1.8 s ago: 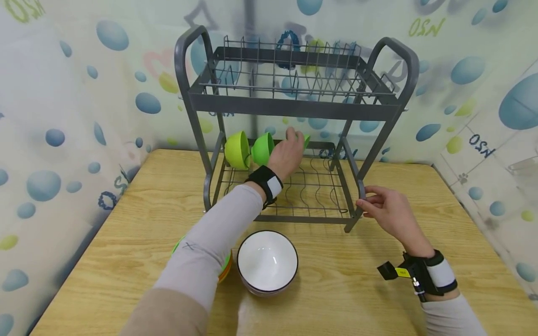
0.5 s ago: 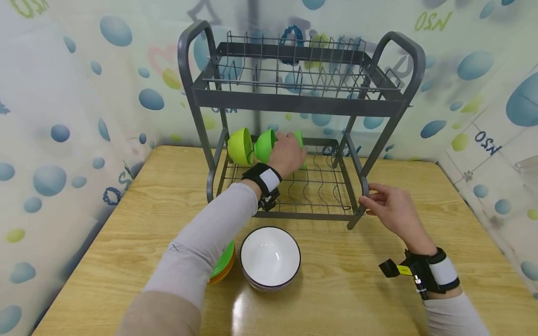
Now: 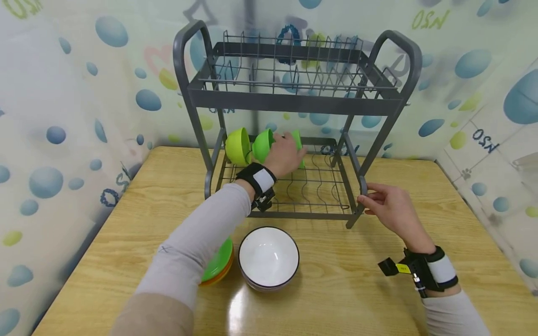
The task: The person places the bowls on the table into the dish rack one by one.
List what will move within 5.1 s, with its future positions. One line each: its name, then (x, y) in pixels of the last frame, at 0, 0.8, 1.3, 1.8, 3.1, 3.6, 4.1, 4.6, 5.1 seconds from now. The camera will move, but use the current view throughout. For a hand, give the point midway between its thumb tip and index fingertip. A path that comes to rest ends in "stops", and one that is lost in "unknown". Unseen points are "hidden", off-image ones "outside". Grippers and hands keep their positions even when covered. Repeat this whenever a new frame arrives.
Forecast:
white bowl with dark rim: (268, 257) (268, 257) (268, 257) (268, 257) (268, 257) (274, 240) (279, 228) stops
left hand: (292, 139) (275, 163) (263, 208) (259, 236) (257, 233) (255, 216) (258, 208) (261, 212) (257, 214)
right hand: (357, 191) (356, 192) (356, 192) (357, 192) (357, 191) (357, 191) (354, 194) (300, 249) (299, 252)

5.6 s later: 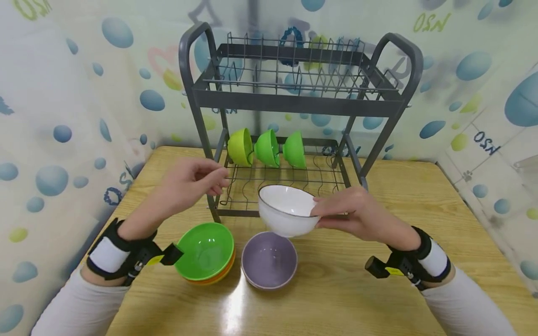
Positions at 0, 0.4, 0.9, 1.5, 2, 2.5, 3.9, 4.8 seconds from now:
white bowl with dark rim: (288, 210) (304, 159) (314, 134) (320, 130) (321, 135) (322, 141) (324, 149) (325, 150)
left hand: (224, 177) (192, 169) (204, 176) (210, 183) stops
right hand: (310, 222) (319, 169) (322, 133) (326, 121) (327, 127) (328, 134) (327, 142) (327, 145)

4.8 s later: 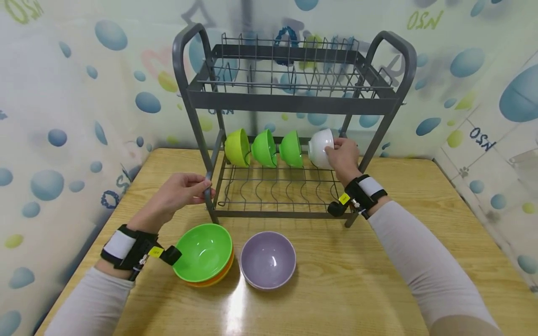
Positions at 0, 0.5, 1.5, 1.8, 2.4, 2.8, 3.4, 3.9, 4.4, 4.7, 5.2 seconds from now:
purple bowl: (267, 260) (267, 260) (267, 260) (267, 260) (267, 260) (267, 260) (267, 260) (270, 257) (270, 257) (271, 257) (277, 254)
left hand: (207, 184) (207, 184) (207, 183) (206, 184) (223, 189) (272, 245) (280, 281) (270, 288) (260, 286) (260, 286) (265, 280)
right hand: (323, 144) (327, 139) (311, 210) (314, 215) (314, 216) (314, 215) (315, 215) (314, 215) (314, 216) (316, 216) (319, 211)

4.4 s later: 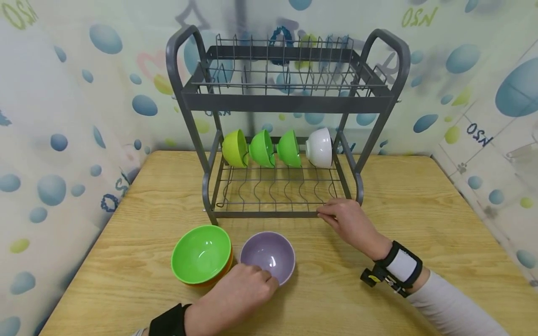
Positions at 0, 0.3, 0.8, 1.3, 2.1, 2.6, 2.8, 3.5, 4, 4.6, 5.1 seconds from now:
purple bowl: (268, 258) (269, 257) (275, 254) (280, 247) (278, 237) (276, 229) (277, 220) (292, 193) (311, 166) (323, 173) (324, 178)
left hand: (259, 287) (259, 287) (263, 281) (268, 275) (266, 263) (260, 245) (239, 224) (183, 174) (198, 177) (204, 180) (206, 184)
right hand: (312, 215) (314, 215) (317, 211) (307, 233) (295, 251) (293, 244) (294, 239) (307, 206) (320, 170) (331, 167) (329, 171)

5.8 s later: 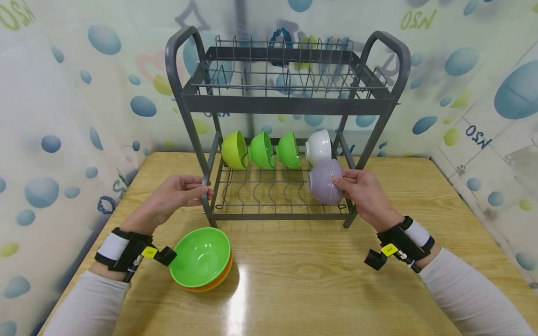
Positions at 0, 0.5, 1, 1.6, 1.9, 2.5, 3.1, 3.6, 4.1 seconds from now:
left hand: (205, 188) (205, 187) (205, 187) (205, 188) (205, 188) (205, 188) (195, 206) (197, 236) (195, 239)
right hand: (329, 175) (332, 176) (333, 179) (350, 173) (359, 176) (354, 184) stops

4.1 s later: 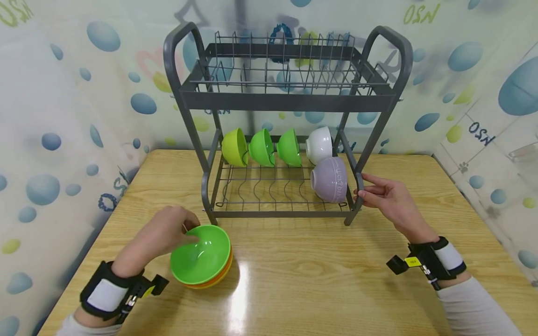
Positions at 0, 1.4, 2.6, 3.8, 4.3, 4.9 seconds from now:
large green bowl: (201, 254) (204, 235) (241, 240) (246, 236) (257, 210) (278, 166)
left hand: (195, 237) (191, 219) (228, 225) (221, 205) (188, 178) (201, 183)
right hand: (355, 183) (355, 184) (277, 246) (270, 249) (279, 224) (293, 171)

